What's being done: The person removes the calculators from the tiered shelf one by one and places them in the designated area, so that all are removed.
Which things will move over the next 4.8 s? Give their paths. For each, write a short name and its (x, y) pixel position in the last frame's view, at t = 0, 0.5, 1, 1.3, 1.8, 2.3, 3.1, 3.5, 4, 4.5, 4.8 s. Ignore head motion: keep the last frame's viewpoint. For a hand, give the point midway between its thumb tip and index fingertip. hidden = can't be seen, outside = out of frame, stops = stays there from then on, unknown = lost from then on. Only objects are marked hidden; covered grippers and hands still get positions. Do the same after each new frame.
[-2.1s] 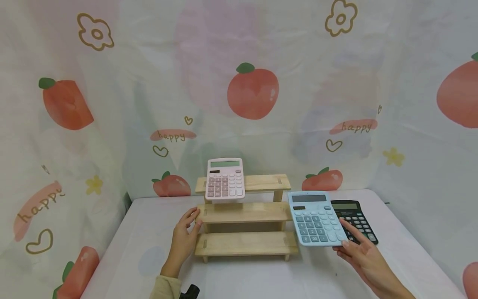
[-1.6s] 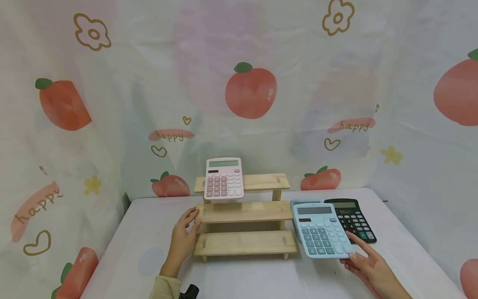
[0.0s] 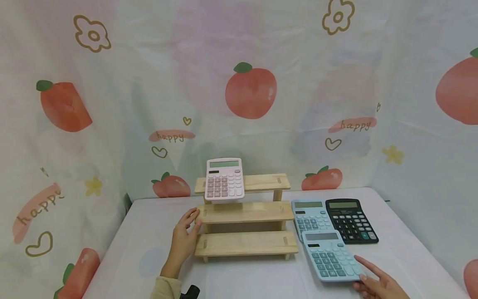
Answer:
right hand: (366, 266) (363, 267) (362, 270) (360, 270) (367, 262) (364, 242) (332, 220) (316, 215) (301, 207) (285, 202) (277, 199)

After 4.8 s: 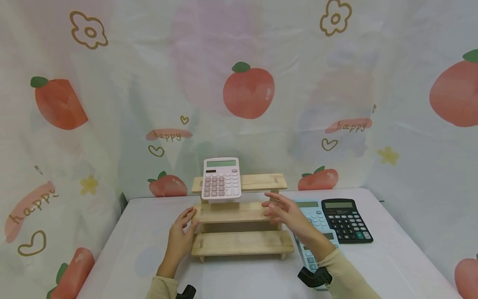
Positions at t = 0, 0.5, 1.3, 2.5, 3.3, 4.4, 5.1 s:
pink calculator: (222, 179) (222, 179) (222, 179) (223, 178) (227, 180) (236, 187) (244, 192)
right hand: (274, 198) (261, 193) (248, 186) (248, 185) (254, 187) (265, 195) (273, 200)

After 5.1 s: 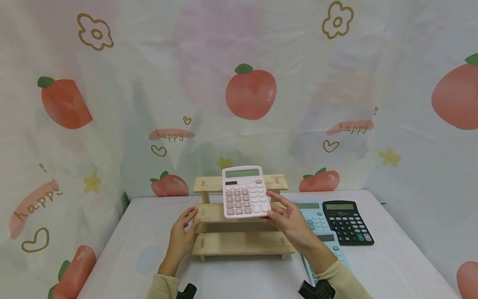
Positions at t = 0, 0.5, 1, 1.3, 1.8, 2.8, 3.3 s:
pink calculator: (246, 192) (254, 198) (264, 203) (272, 207) (285, 213) (318, 220) (336, 226)
right hand: (274, 200) (283, 206) (295, 212) (302, 215) (316, 221) (351, 230) (367, 237)

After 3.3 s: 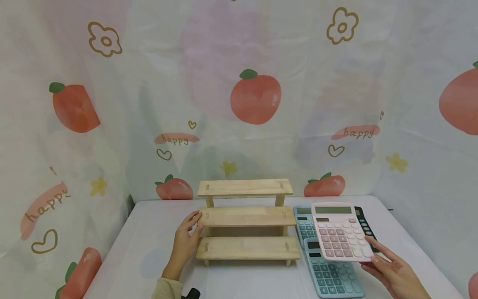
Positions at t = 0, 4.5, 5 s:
pink calculator: (341, 232) (376, 267) (376, 267)
right hand: (374, 243) (415, 262) (393, 245)

